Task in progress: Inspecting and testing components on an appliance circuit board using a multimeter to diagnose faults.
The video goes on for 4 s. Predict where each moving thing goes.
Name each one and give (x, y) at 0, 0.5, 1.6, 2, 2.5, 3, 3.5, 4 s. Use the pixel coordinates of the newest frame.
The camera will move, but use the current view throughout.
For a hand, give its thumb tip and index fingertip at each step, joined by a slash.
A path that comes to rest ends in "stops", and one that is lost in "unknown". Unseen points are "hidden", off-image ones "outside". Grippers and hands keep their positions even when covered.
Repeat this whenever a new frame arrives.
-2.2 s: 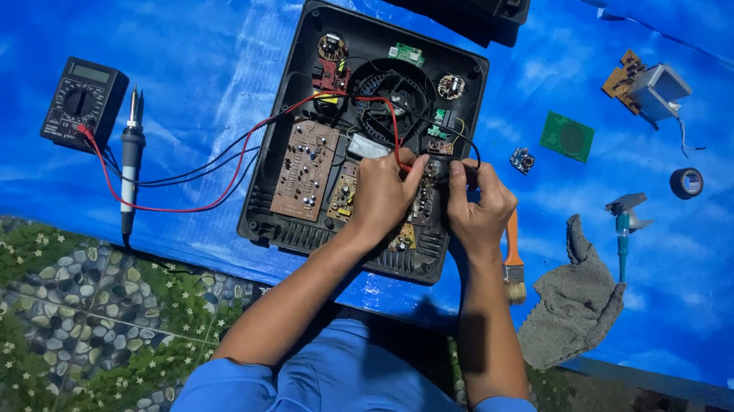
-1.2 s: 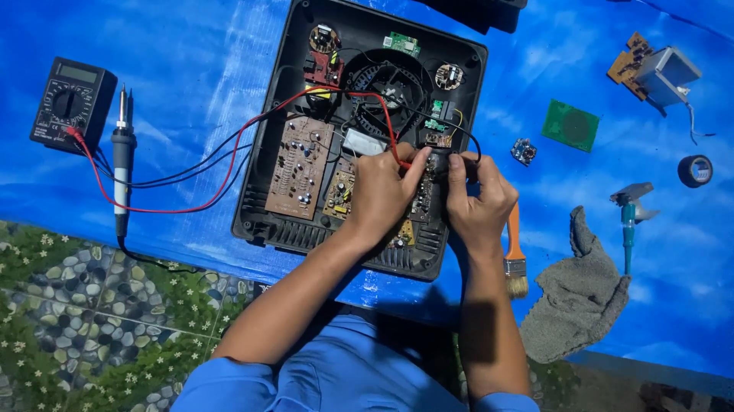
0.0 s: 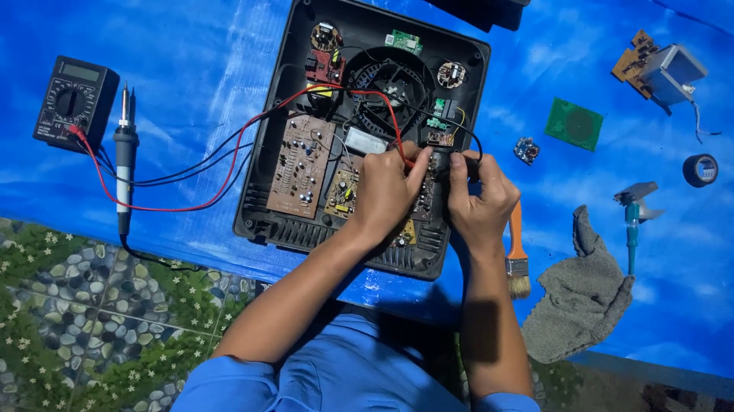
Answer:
red multimeter probe: (409, 164) (409, 163) (410, 162) (410, 163) (407, 164) (370, 170) (252, 181) (164, 216)
black multimeter probe: (470, 167) (470, 167) (472, 167) (472, 168) (471, 168) (456, 184) (418, 189) (221, 247)
left hand: (430, 152)/(425, 168) (431, 152)/(425, 169) (430, 151)/(424, 169) (433, 152)/(423, 171) (431, 152)/(421, 171) (401, 151)/(397, 175) (281, 149)/(291, 177) (179, 181)/(189, 215)
right hand: (458, 152)/(456, 158) (460, 152)/(457, 158) (460, 153)/(458, 158) (461, 154)/(458, 161) (461, 155)/(458, 161) (438, 165)/(437, 171) (391, 171)/(394, 175) (225, 254)/(234, 247)

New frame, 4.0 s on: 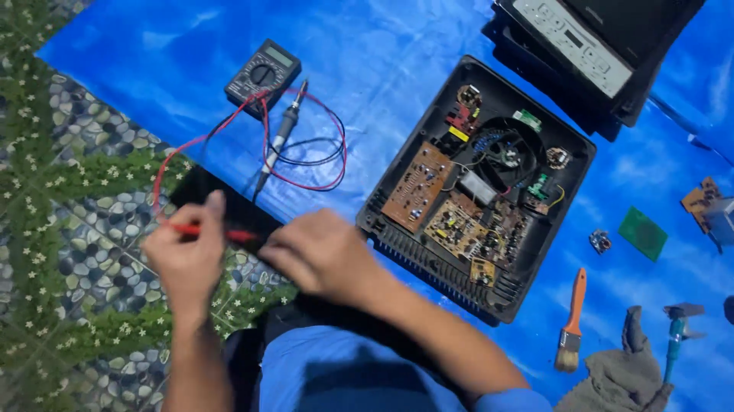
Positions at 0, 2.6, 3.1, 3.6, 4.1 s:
red multimeter probe: (200, 231) (280, 323) (283, 322) (285, 321) (267, 304)
right hand: (269, 249)/(274, 244) (286, 327)/(285, 319) (312, 361)/(306, 358) (299, 334)/(283, 322) (288, 321)/(270, 308)

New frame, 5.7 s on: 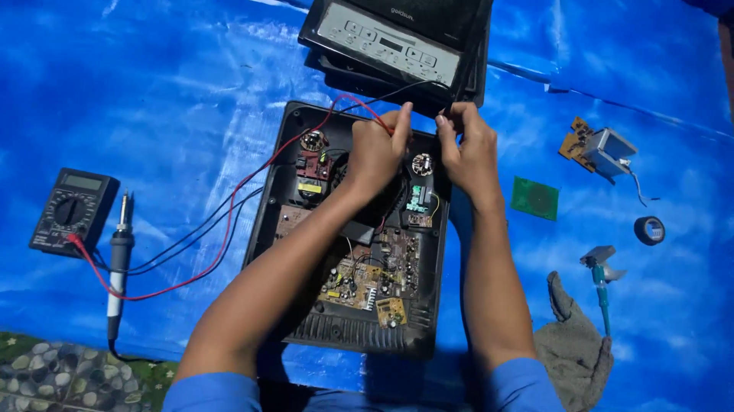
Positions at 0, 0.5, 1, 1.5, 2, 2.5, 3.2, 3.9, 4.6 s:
red multimeter probe: (387, 128) (404, 122) (404, 123) (407, 127) (410, 129) stops
left hand: (415, 109)/(407, 142) (407, 92)/(410, 131) (411, 104)/(411, 139) (412, 108)/(414, 140) stops
right hand: (440, 119)/(445, 116) (439, 116)/(441, 117) (438, 125)/(442, 126) (436, 127)/(440, 130) (436, 128)/(440, 130) stops

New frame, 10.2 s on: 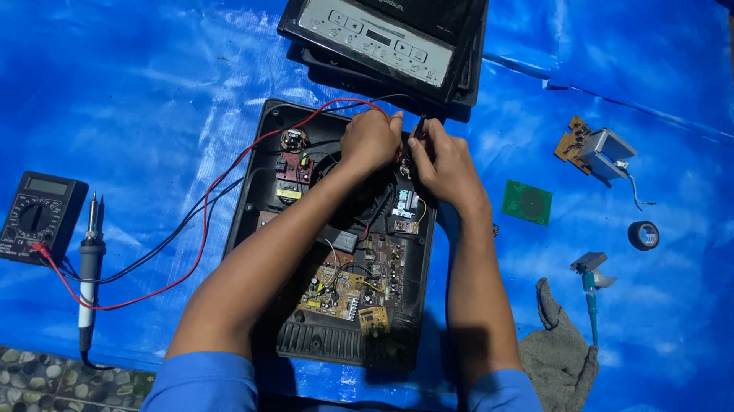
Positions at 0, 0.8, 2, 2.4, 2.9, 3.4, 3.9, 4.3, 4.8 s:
red multimeter probe: (398, 141) (398, 141) (397, 142) (398, 142) (397, 142) (395, 141) (395, 141) (395, 139) (370, 138)
black multimeter probe: (419, 129) (419, 130) (418, 130) (416, 131) (416, 132) (415, 132) (414, 132) (416, 131) (399, 138)
left hand: (400, 119)/(397, 142) (401, 120)/(397, 141) (401, 121)/(397, 144) (399, 120)/(396, 145) (401, 123)/(396, 145) (399, 123)/(394, 145) (398, 123)/(392, 143) (400, 120)/(393, 141) (370, 108)/(367, 134)
right hand: (414, 140)/(416, 141) (413, 140)/(418, 142) (412, 140)/(416, 142) (411, 142)/(414, 143) (411, 143)/(414, 144) (411, 143)/(414, 143) (410, 142)/(413, 144) (412, 142)/(416, 143) (395, 147)/(395, 142)

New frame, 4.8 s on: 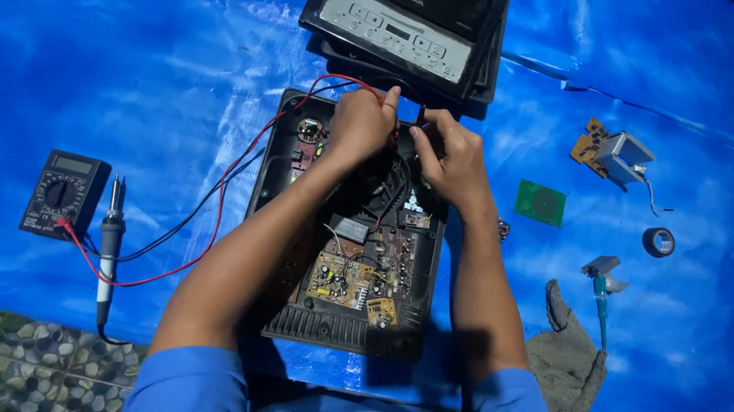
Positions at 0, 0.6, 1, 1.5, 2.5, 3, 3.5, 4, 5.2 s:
red multimeter probe: (391, 121) (282, 107) (270, 122) (272, 120) (275, 124) (275, 124) (275, 123) (274, 122) (269, 122)
black multimeter probe: (420, 119) (331, 106) (315, 116) stops
left hand: (392, 92)/(388, 118) (273, 70)/(287, 113) (269, 90)/(284, 129) (276, 99)/(285, 137) (279, 103)/(287, 140) (280, 102)/(287, 140) (280, 103)/(286, 141) (280, 101)/(285, 138) (269, 97)/(281, 135)
right hand: (415, 128)/(415, 123) (327, 121)/(336, 114) (309, 124)/(314, 125) (306, 129)/(307, 125) (307, 134)/(307, 124) (307, 133)/(305, 125) (308, 132)/(306, 125) (307, 132)/(305, 125) (304, 127)/(301, 119)

